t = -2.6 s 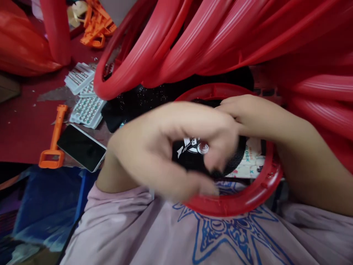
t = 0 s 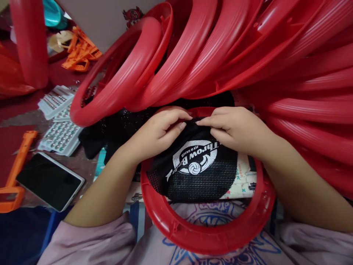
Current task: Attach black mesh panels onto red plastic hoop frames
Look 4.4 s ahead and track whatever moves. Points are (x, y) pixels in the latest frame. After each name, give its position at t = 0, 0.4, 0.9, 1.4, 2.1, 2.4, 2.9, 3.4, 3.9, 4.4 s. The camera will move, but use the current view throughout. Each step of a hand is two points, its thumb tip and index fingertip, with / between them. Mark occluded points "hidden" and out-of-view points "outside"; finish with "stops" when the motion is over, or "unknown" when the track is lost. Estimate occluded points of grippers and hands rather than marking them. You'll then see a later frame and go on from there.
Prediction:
red plastic hoop frame: (207, 240) (208, 240) (208, 240) (207, 239) (203, 243) (203, 242) (204, 242) (204, 245) (204, 246) (201, 245)
left hand: (184, 124)/(192, 120) (185, 127)/(196, 125) (184, 127)/(196, 123) (185, 129)/(194, 123) (183, 136)/(187, 119) (186, 133)/(192, 124) (186, 132)/(196, 124) (188, 135)/(195, 122) (176, 131)/(185, 120) (185, 137)/(195, 127)
right hand: (210, 126)/(195, 123) (210, 123)/(198, 120) (209, 124)/(198, 119) (211, 126)/(200, 122) (214, 131)/(197, 129) (213, 127)/(199, 123) (211, 126)/(197, 120) (211, 124)/(203, 121) (215, 133)/(205, 134) (213, 125)/(202, 124)

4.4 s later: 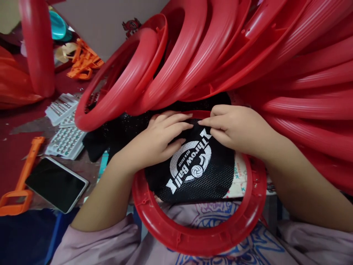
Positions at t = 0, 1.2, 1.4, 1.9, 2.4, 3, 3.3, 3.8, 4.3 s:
red plastic hoop frame: (200, 242) (202, 247) (202, 246) (201, 246) (209, 245) (208, 238) (211, 245) (209, 239) (209, 241)
left hand: (183, 138)/(193, 128) (183, 138)/(195, 124) (183, 139)/(195, 125) (184, 139)/(195, 125) (186, 130)/(186, 120) (179, 128)/(178, 113) (188, 125)/(187, 128) (188, 122)/(186, 129) (185, 125)/(185, 130)
right hand: (209, 126)/(199, 125) (208, 125)/(204, 127) (210, 125)/(200, 123) (211, 129)/(203, 128) (209, 140)/(204, 140) (199, 135)/(195, 135) (208, 134)/(196, 132) (207, 132)/(193, 128) (206, 134)/(193, 129)

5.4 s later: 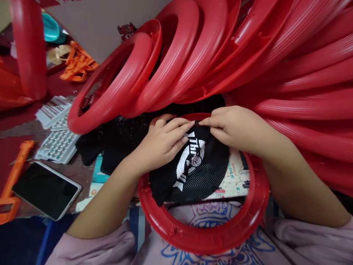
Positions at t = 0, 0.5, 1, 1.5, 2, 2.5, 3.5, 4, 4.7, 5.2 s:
black mesh panel with white Throw Ball logo: (190, 162) (189, 163) (184, 166) (184, 167) (184, 167) (184, 168) (184, 167) (184, 168) (182, 169) (179, 174)
left hand: (186, 138)/(194, 124) (184, 136)/(189, 122) (167, 136)/(165, 116) (182, 125)/(184, 127) (183, 124)/(181, 129) (182, 125)/(181, 130) (188, 135)/(198, 129) (186, 132)/(197, 127) (182, 132)/(190, 124) (170, 135)/(176, 119)
right hand: (210, 127)/(199, 125) (209, 130)/(199, 130) (202, 142)/(199, 141) (207, 132)/(191, 129) (206, 131)/(190, 128) (204, 132)/(191, 129) (212, 125)/(198, 126) (210, 124)/(199, 126) (206, 139)/(197, 140) (201, 145)/(196, 144)

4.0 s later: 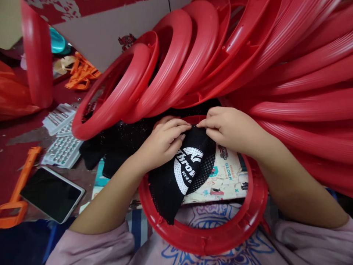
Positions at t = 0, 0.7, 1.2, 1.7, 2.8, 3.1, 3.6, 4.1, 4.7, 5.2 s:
red plastic hoop frame: (204, 242) (202, 241) (201, 248) (202, 245) (196, 244) (196, 245) (196, 244) stops
black mesh panel with white Throw Ball logo: (182, 170) (180, 171) (177, 176) (180, 176) (178, 180) stops
left hand: (183, 135)/(194, 129) (179, 134)/(188, 127) (168, 138)/(174, 122) (185, 128)/(190, 121) (181, 126)/(181, 130) (180, 126)/(180, 130) (181, 129)/(183, 125) (188, 140)/(195, 132) (187, 139)/(194, 129) (185, 139)/(194, 126)
right hand: (207, 127)/(197, 128) (203, 141)/(195, 142) (198, 147)/(194, 146) (202, 138)/(191, 139) (199, 134)/(191, 133) (199, 135)/(190, 132) (203, 132)/(199, 132) (207, 128)/(208, 135) (207, 125)/(206, 131) (207, 126)/(207, 130)

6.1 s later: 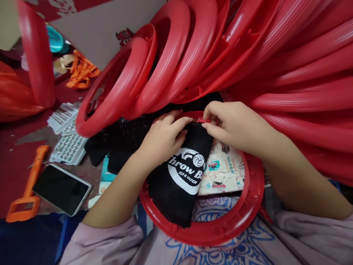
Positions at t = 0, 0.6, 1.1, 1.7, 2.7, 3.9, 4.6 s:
red plastic hoop frame: (202, 234) (207, 245) (204, 241) (203, 237) (205, 238) (206, 240) (206, 235)
black mesh panel with white Throw Ball logo: (180, 172) (189, 180) (188, 179) (189, 180) (192, 179) (192, 180) (194, 176)
left hand: (183, 131)/(190, 119) (166, 140)/(160, 136) (181, 130)/(180, 122) (178, 128)/(177, 128) (178, 125)/(173, 132) (181, 124)/(176, 131) (186, 137)/(193, 126)
right hand: (207, 125)/(204, 125) (203, 149)/(200, 148) (201, 142)/(194, 140) (200, 144)/(190, 144) (203, 130)/(186, 131) (200, 131)/(191, 130) (210, 124)/(200, 129)

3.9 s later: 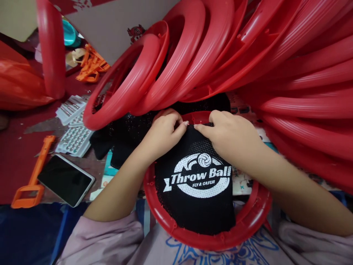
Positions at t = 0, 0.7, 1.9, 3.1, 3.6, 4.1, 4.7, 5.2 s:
left hand: (187, 122)/(181, 129) (191, 136)/(199, 125) (191, 137)/(199, 122) (182, 125)/(183, 118) (185, 128)/(187, 129) (185, 121)/(183, 127) (189, 128)/(192, 118) (192, 135)/(195, 125)
right hand: (206, 130)/(197, 129) (217, 124)/(206, 128) (219, 117)/(210, 121) (202, 140)/(192, 135) (203, 136)/(193, 135) (200, 132)/(193, 127) (207, 128)/(204, 128) (207, 119)/(208, 124)

